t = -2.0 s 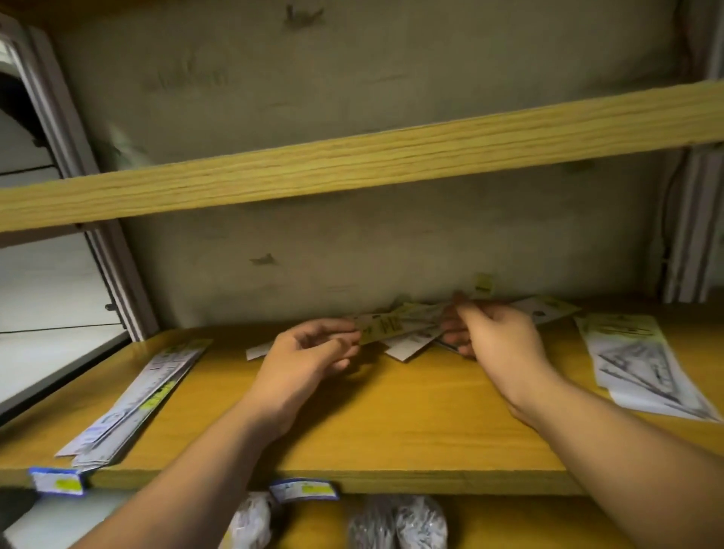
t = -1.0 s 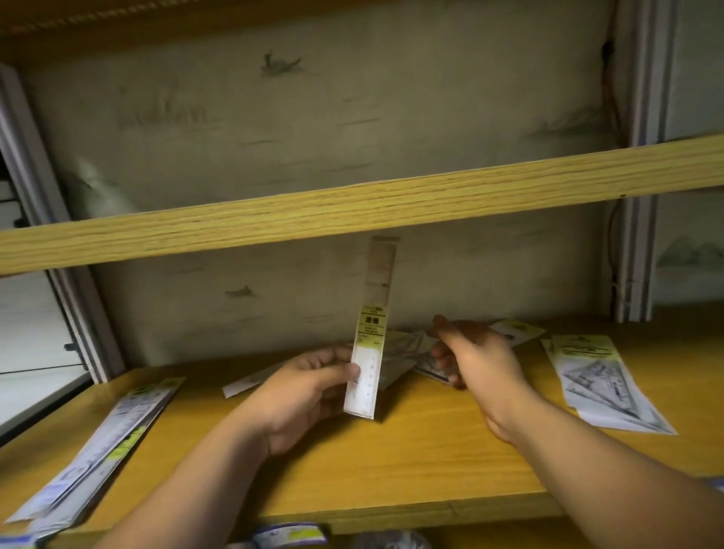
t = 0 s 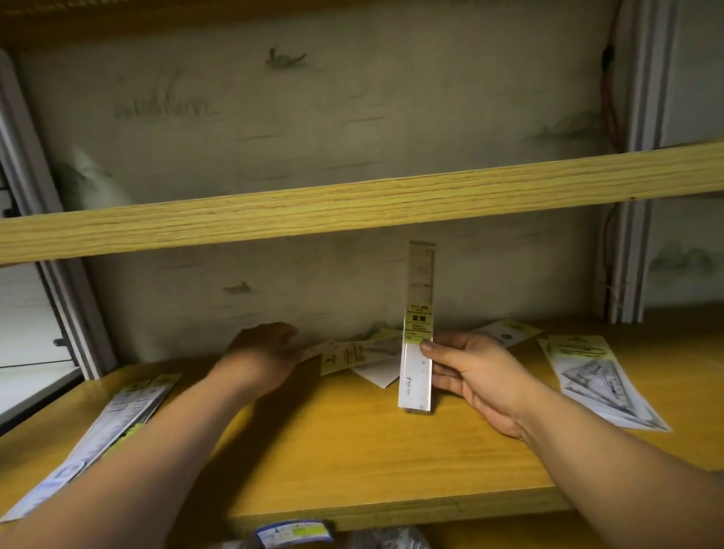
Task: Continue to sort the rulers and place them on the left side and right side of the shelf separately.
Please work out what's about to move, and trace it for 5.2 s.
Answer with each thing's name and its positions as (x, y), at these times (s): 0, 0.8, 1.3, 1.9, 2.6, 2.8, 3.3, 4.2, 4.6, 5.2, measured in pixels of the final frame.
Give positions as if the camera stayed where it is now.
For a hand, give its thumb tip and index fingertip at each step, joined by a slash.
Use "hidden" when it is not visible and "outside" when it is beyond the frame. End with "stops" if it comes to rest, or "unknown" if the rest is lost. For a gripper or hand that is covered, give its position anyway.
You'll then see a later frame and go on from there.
clear ruler with yellow label: (419, 326) (414, 331) (406, 339) (274, 356) (135, 429) (138, 422) stops
clear ruler with blue print: (303, 353) (322, 344) (336, 357) (128, 356) outside outside outside (125, 380) (119, 382) (73, 449)
left hand: (304, 346)/(298, 333) (319, 362)/(332, 350) (327, 375)/(342, 362) (133, 383)/(152, 372) outside/(13, 402) (4, 422)/(26, 399) (12, 427)/(34, 406) (55, 383)/(78, 354) (6, 406)/(35, 385) (1, 407)/(33, 395)
right hand: (423, 351)/(413, 340) (421, 354)/(410, 345) (414, 359)/(403, 349) (265, 377)/(264, 367) (93, 438)/(119, 427) (126, 388)/(143, 398) (140, 359)/(166, 365) (146, 399)/(140, 390) (140, 400)/(134, 392) (84, 444)/(109, 427)

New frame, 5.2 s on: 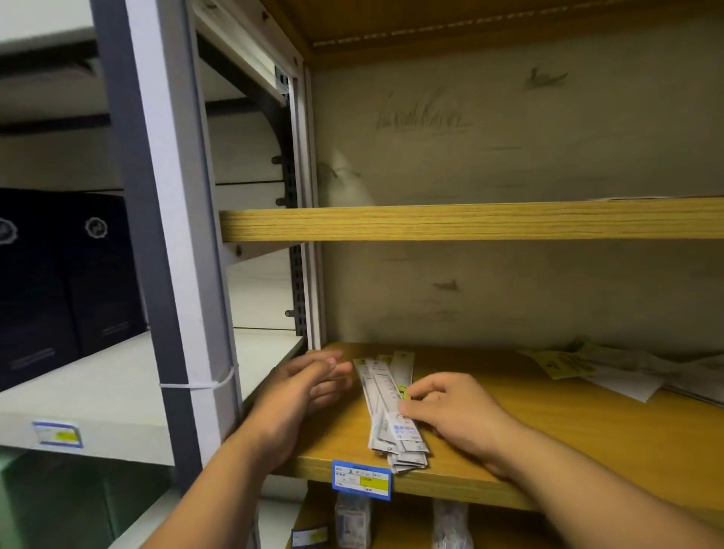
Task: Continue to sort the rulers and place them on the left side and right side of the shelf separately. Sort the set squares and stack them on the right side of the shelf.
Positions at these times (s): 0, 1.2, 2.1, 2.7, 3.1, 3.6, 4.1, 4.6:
clear ruler with blue print: (393, 405) (408, 403) stops
packaged set square with yellow header: (577, 366) (577, 366) (605, 361) (695, 380) outside outside outside outside
packaged set square with yellow header: (626, 381) (626, 381) (626, 381) (626, 381) (626, 381) (595, 364) (598, 373) (574, 372)
left hand: (330, 360)/(342, 354) (619, 374)/(614, 358) (615, 370)/(600, 366) (694, 327)/(705, 315) (712, 326)/outside (683, 396)/(607, 360) (651, 396)/(598, 380) (577, 364)/(552, 359)
right hand: (396, 403)/(401, 393) outside outside outside outside outside outside outside

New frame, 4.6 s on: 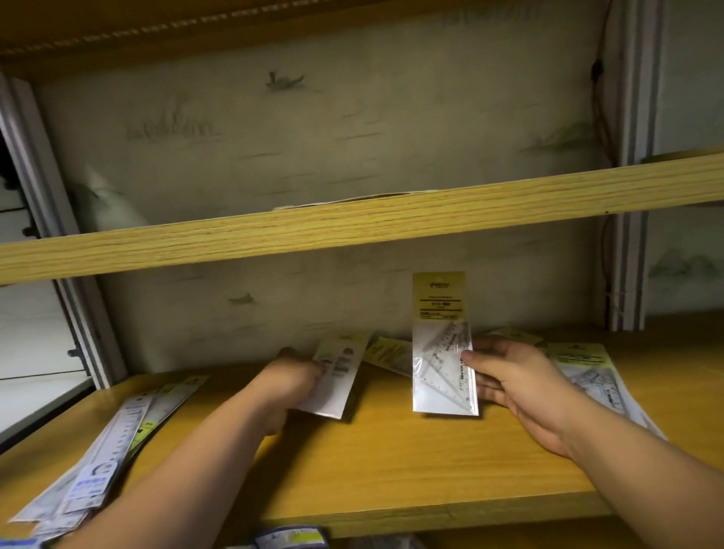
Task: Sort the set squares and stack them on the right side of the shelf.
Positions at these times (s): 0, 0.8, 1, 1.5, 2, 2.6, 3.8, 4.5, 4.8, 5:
packaged set square with yellow header: (442, 343) (442, 347) (453, 344) (607, 342) (610, 376) (615, 388) hidden hidden hidden hidden
packaged set square with yellow header: (336, 375) (351, 361) (370, 358) (518, 353) (510, 355) (465, 368) (610, 365) (599, 389) stops
left hand: (324, 369)/(318, 365) (335, 378)/(348, 366) (353, 375)/(365, 361) (507, 364)/(512, 356) (503, 370)/(505, 365) (476, 361)/(487, 353) (504, 333)/(516, 324) (503, 334)/(505, 325) (369, 345)/(385, 332) (322, 376)/(337, 361)
right hand: (462, 359)/(456, 348) (463, 363)/(453, 355) (475, 357)/(467, 347) (634, 352)/(617, 347) (630, 362)/(633, 355) (642, 359)/(629, 357) (647, 373)/(632, 363) (644, 368)/(633, 348) (650, 344)/(638, 337) (563, 325)/(556, 322)

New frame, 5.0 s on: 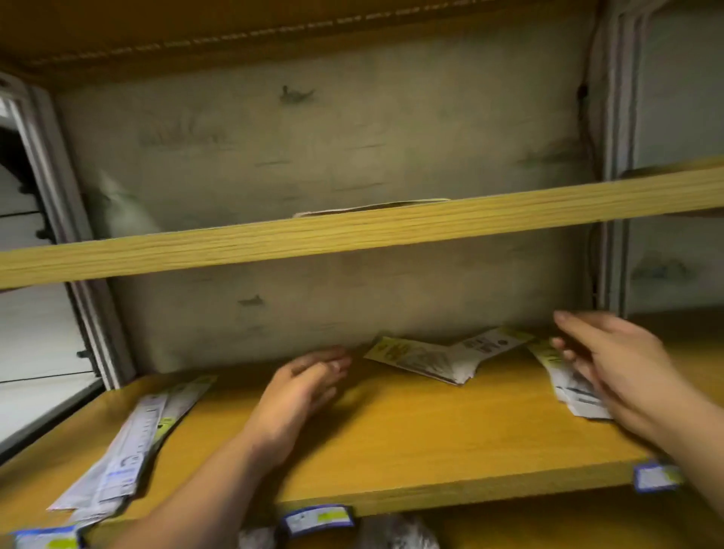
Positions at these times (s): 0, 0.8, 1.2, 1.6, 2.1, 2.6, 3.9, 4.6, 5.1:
packaged set square with yellow header: (416, 359) (402, 355) (358, 378) (364, 353) (448, 344) (453, 346) (448, 350) (551, 328) (586, 377)
packaged set square with yellow header: hidden hidden (408, 372) (408, 372) (387, 390) (367, 407) (360, 365) (359, 358) (360, 356)
left hand: (335, 370)/(349, 356) (437, 367)/(415, 376) (371, 401)/(331, 330) (354, 368)/(360, 349) (437, 343)/(439, 334) (404, 386)/(375, 366) (360, 381)/(366, 364) (361, 374)/(370, 363) (361, 372)/(367, 361)
right hand: (556, 320)/(550, 318) (467, 335)/(457, 339) (460, 340)/(454, 345) (451, 350)/(448, 346) (456, 362)/(446, 353) (459, 361)/(453, 351) (457, 368)/(447, 358) (557, 340)/(551, 342) (592, 377)/(610, 375)

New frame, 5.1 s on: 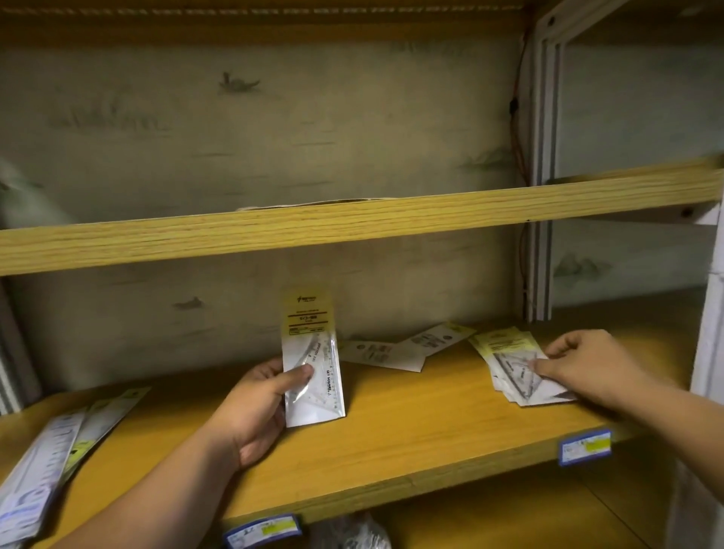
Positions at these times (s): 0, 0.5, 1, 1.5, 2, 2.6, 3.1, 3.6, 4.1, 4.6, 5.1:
packaged set square with yellow header: (520, 364) (507, 366) (562, 378) (562, 378) hidden hidden hidden hidden hidden hidden hidden
packaged set square with yellow header: (311, 357) (313, 355) (476, 308) (545, 316) (529, 346) (524, 366) stops
packaged set square with yellow header: (379, 354) (379, 354) (379, 354) (379, 354) (379, 354) (379, 354) (379, 354) (379, 354) (380, 352) (347, 406) (360, 358)
left hand: (313, 373)/(319, 361) (315, 374)/(323, 361) (478, 331)/(475, 317) (533, 322)/(516, 313) (471, 317)/(467, 314) (467, 322)/(466, 320) (497, 338)/(489, 324) (421, 333)/(431, 326) (433, 370)/(408, 362) (385, 404)/(346, 384) (363, 347)/(370, 343)
right hand: (526, 365)/(540, 362) (497, 337)/(496, 346) (548, 333)/(534, 311) (559, 336)/(542, 327) (542, 352)/(532, 332) (538, 331)/(530, 323) (550, 332)/(542, 310) (562, 333)/(541, 315) (560, 333)/(544, 316) (521, 305)/(517, 285) (421, 362)/(413, 340)

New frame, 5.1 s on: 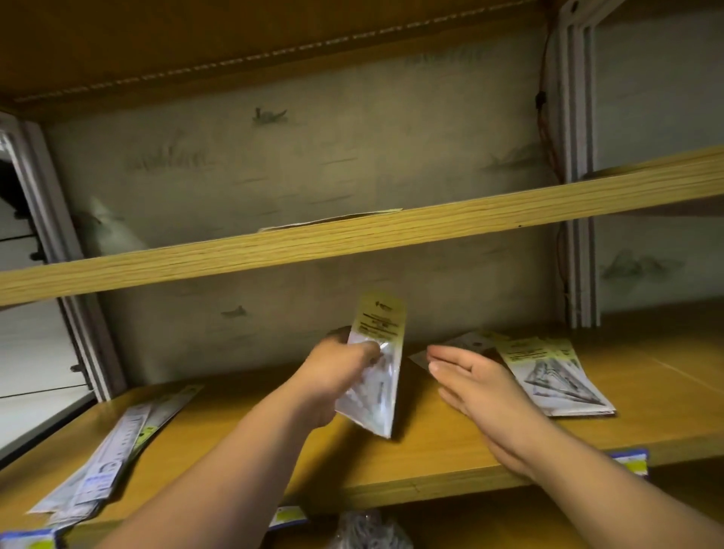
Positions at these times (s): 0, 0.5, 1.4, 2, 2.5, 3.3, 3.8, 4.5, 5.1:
packaged set square with yellow header: (373, 364) (430, 353) (427, 354) (414, 361) (477, 338) (545, 374) (581, 393) (581, 393) hidden
packaged set square with yellow header: (455, 346) (455, 346) (367, 342) (364, 375) (358, 377) (357, 375) (482, 332) (543, 347) (556, 371)
left hand: (374, 353)/(382, 350) (401, 307)/(415, 315) (355, 357)/(360, 356) (362, 382)/(373, 367) (358, 383)/(369, 374) (358, 383)/(367, 374) (485, 349)/(487, 335) (452, 322)/(451, 313) (346, 334)/(352, 323)
right hand: (430, 370)/(426, 348) (439, 373)/(424, 357) (439, 375)/(423, 361) (434, 377)/(418, 366) (501, 354)/(485, 346) (555, 343)/(553, 341) (570, 334)/(558, 318) (564, 352)/(559, 341) (536, 305)/(538, 300)

